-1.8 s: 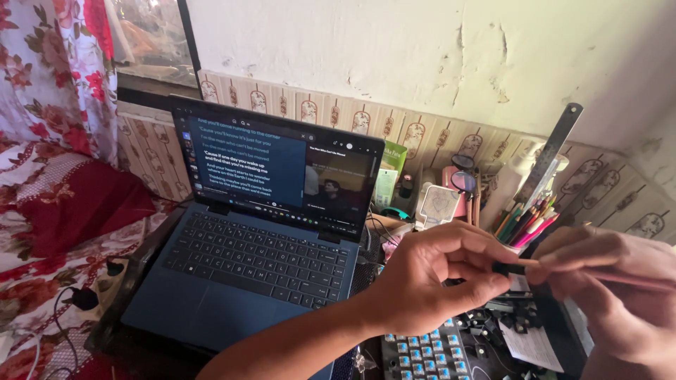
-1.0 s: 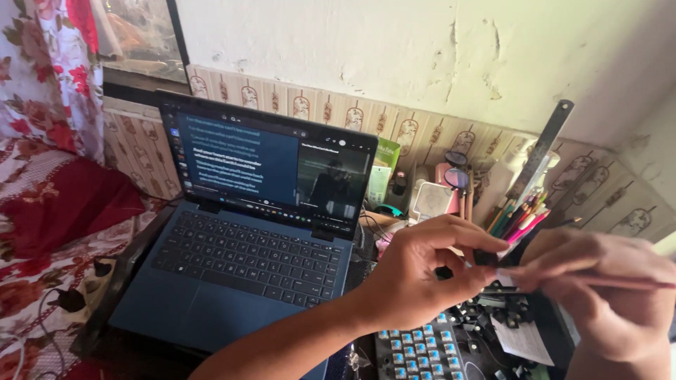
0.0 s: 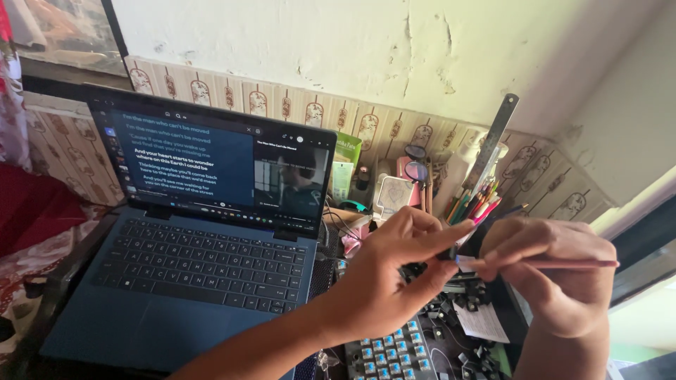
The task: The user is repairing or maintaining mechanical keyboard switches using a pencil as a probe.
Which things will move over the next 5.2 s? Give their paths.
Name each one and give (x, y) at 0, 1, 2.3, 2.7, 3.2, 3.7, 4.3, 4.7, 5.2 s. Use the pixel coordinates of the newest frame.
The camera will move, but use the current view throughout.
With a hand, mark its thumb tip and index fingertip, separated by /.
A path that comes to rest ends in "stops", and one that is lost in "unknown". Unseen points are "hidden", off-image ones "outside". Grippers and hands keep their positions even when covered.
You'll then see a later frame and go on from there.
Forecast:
thin pink pencil-like brush: (541, 264) (541, 261) outside outside (656, 257) (627, 257) (543, 260) (543, 254) (539, 256)
small black keycap: hidden hidden hidden hidden hidden (437, 217) (444, 240) (444, 243) (441, 236)
left hand: (452, 273)/(474, 225) (461, 279)/(464, 240) (440, 348)/(436, 323) (451, 374)/(448, 357) (462, 364)/(468, 350) (431, 227)/(441, 211) (431, 240)/(447, 228) (433, 245)/(448, 231) (429, 239)/(435, 227)
right hand: (510, 265)/(498, 259) (515, 270)/(500, 260) (647, 249)/(621, 239) (651, 256)/(634, 244) (624, 258)/(603, 248) (590, 263)/(568, 262) (513, 261)/(497, 258) (512, 258)/(500, 254) (510, 255)/(496, 253)

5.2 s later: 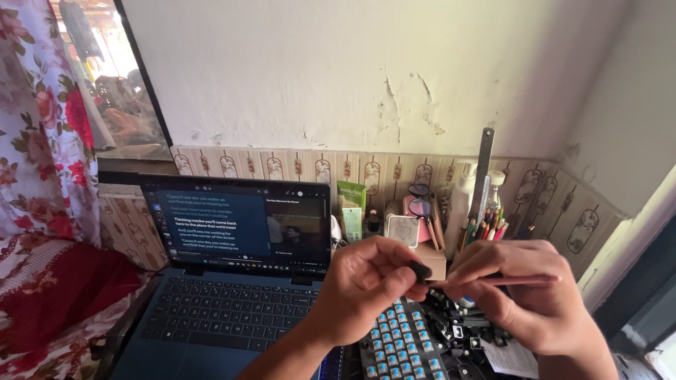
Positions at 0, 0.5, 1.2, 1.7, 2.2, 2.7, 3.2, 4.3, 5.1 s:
thin pink pencil-like brush: (496, 281) (510, 284) (499, 273) (488, 279) (480, 287) (480, 284) (482, 292) (512, 286) (507, 282)
small black keycap: (419, 271) (422, 277) (418, 278) (417, 275) (415, 276) (412, 273) (415, 274) (423, 281) (431, 285)
left hand: (408, 274)/(415, 264) (417, 291)/(424, 271) (418, 286)/(430, 264) (416, 285)/(431, 262) (413, 284)/(428, 255) (411, 283)/(424, 251) (415, 284)/(427, 253) (422, 291)/(425, 269) (421, 281)/(424, 275)
right hand: (471, 282)/(461, 282) (492, 289)/(480, 289) (477, 279)/(464, 271) (463, 282)/(453, 279) (459, 284)/(446, 277) (460, 282)/(447, 278) (460, 288)/(446, 282) (485, 289)/(477, 286) (479, 288)/(472, 283)

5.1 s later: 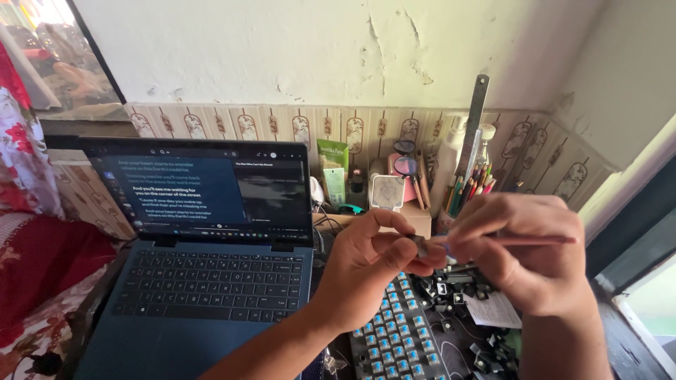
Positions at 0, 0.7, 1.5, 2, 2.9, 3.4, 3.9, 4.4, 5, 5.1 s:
thin pink pencil-like brush: (503, 241) (581, 226) (672, 238) (637, 245) (560, 247) (488, 257) (494, 246) (486, 247) stops
small black keycap: (418, 246) (443, 299) hidden hidden hidden hidden hidden hidden hidden hidden
small black keycap: hidden hidden hidden hidden (422, 235) (414, 241) (414, 241) (407, 243) stops
left hand: (407, 243)/(410, 236) (444, 303)/(449, 294) (472, 377)/(483, 354) (472, 372)/(491, 365) (412, 234)/(422, 225) (404, 245)/(415, 232) (403, 249)/(413, 228) (400, 251)/(407, 234) stops
right hand: (472, 249)/(464, 244) (553, 226)/(536, 217) (640, 234)/(617, 224) (605, 243)/(586, 237) (541, 256)/(515, 247) (478, 258)/(454, 243) (472, 254)/(460, 249) (465, 254)/(456, 247) stops

